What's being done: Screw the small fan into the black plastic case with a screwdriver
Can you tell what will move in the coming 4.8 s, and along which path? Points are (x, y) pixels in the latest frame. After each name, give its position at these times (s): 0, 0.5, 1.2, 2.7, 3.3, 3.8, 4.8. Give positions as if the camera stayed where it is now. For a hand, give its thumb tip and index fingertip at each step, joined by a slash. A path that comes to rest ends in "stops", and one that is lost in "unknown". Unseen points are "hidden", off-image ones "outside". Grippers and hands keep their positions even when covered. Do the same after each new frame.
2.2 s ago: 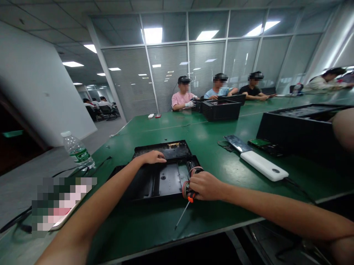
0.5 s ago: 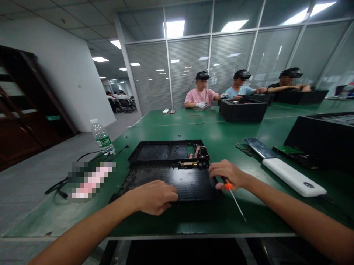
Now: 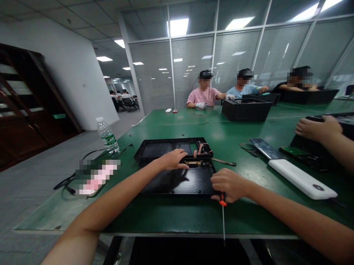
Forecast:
orange-handled screwdriver: (223, 203) (221, 201) (230, 188) (231, 178) (231, 172) (235, 149) (220, 151)
left hand: (188, 171)/(188, 158) (187, 166)/(184, 157) (189, 156)/(194, 159) (211, 162)/(213, 163) (211, 163)/(208, 163) stops
right hand: (214, 199)/(219, 192) (212, 195)/(219, 190) (218, 186)/(224, 181) (222, 172)/(228, 173) (222, 165)/(228, 168) (241, 143)/(237, 146) (222, 140)/(222, 139)

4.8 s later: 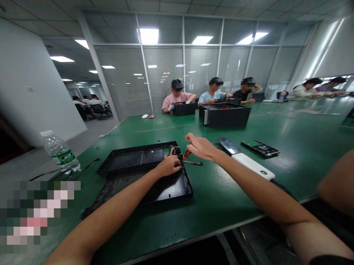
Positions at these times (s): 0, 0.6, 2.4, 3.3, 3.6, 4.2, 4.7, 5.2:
orange-handled screwdriver: (186, 155) (183, 155) hidden (185, 200) (185, 199) (183, 199) (186, 183) (191, 152)
black plastic case panel with colored wires: (139, 158) (139, 158) (135, 158) (143, 181) (142, 182) (136, 183) stops
black plastic cover panel with gold strip: (143, 187) (145, 186) (157, 141) (154, 153) stops
left hand: (181, 167)/(180, 166) (181, 167)/(179, 166) (150, 175)/(148, 173) (148, 167)/(150, 170) (150, 172)/(153, 174) (180, 158)/(179, 162) stops
right hand: (187, 145)/(187, 143) (181, 151)/(185, 149) (182, 156)/(184, 156) (181, 195)/(184, 189) (181, 195)/(184, 189) (178, 194)/(182, 188) (182, 180)/(181, 172) (194, 145)/(195, 148)

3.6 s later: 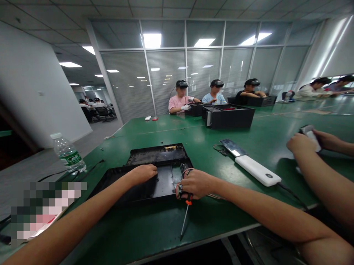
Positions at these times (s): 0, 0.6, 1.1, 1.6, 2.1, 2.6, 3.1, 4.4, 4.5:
orange-handled screwdriver: (189, 202) (187, 203) (189, 186) (195, 155) (192, 155) (192, 156) (191, 155) (181, 156) (180, 156)
left hand: (153, 175)/(156, 176) (184, 161)/(182, 165) (181, 162)/(181, 165) (183, 161)/(181, 165) (181, 161)/(181, 165) stops
right hand: (184, 198)/(187, 192) (182, 197)/(185, 191) (186, 183)/(185, 174) (197, 147)/(198, 151) (198, 147)/(196, 151) (197, 148)/(195, 152) (195, 147)/(195, 152) (177, 151)/(181, 147) (179, 149)/(184, 148)

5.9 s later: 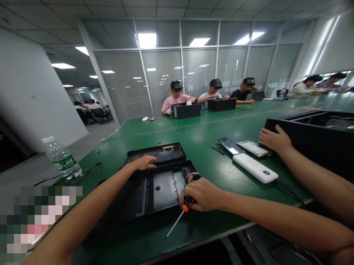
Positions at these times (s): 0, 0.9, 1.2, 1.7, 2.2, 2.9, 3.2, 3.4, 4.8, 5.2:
orange-handled screwdriver: (185, 209) (192, 215) (195, 217) (193, 209) (193, 209) (191, 199) (191, 152) (197, 155) (190, 158) (189, 159)
black plastic case panel with colored wires: (148, 194) (146, 161) stops
black plastic cover panel with gold strip: (155, 156) (148, 194) (145, 196) (145, 191) stops
left hand: (157, 168)/(156, 165) (149, 218)/(146, 218) (158, 195)/(160, 189) (172, 173)/(171, 175) (174, 172)/(175, 174) (181, 171)/(182, 173) (181, 171)/(182, 173) (181, 170)/(182, 169) stops

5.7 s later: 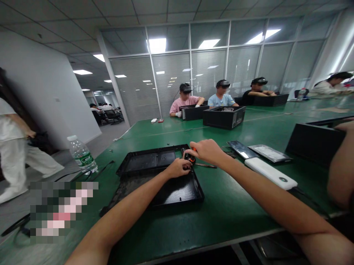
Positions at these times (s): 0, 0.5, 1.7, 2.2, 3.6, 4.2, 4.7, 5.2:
orange-handled screwdriver: (193, 152) (198, 152) (195, 203) (199, 158) (201, 210) (201, 155) (200, 152) (205, 170)
black plastic case panel with colored wires: (155, 160) (155, 160) (155, 157) (147, 171) (151, 187) stops
black plastic cover panel with gold strip: (155, 188) (155, 189) (154, 186) (167, 150) (167, 155) stops
left hand: (188, 171)/(192, 167) (189, 170)/(192, 166) (157, 165)/(161, 160) (150, 188)/(153, 184) (187, 165)/(188, 164) (183, 161)/(183, 162) (180, 155)/(179, 156) (175, 161)/(174, 162)
right hand: (188, 151)/(193, 148) (201, 143)/(205, 145) (189, 198)/(197, 194) (196, 155)/(198, 154) (194, 206)/(196, 197) (199, 158)/(197, 158) (194, 158)/(189, 156) (203, 177)/(207, 182)

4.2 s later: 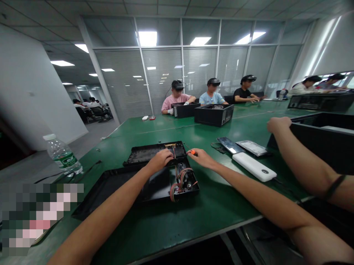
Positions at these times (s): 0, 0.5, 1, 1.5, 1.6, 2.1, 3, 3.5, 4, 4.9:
orange-handled screwdriver: (191, 152) (190, 149) (195, 167) (182, 158) (183, 159) (185, 159) (184, 160) (184, 159) (184, 160) (187, 146)
black plastic case panel with colored wires: (140, 187) (140, 187) (140, 187) (137, 187) (139, 187) (141, 185) (141, 185) (136, 189) (137, 187) (136, 181)
left hand: (173, 159)/(173, 160) (170, 153)/(169, 154) (165, 159)/(165, 160) (174, 162)/(175, 165) (174, 162)/(175, 165) (177, 163)/(180, 165) (176, 164)/(179, 163) (175, 164)/(179, 162) (176, 164)/(179, 163) (174, 161)/(177, 162)
right hand: (189, 155)/(187, 155) (185, 155)/(179, 154) (192, 174)/(196, 178) (184, 163)/(185, 165) (185, 164)/(186, 166) (186, 165)/(187, 167) (185, 165)/(185, 168) (185, 165)/(187, 168) (185, 164)/(187, 168) (194, 145)/(192, 146)

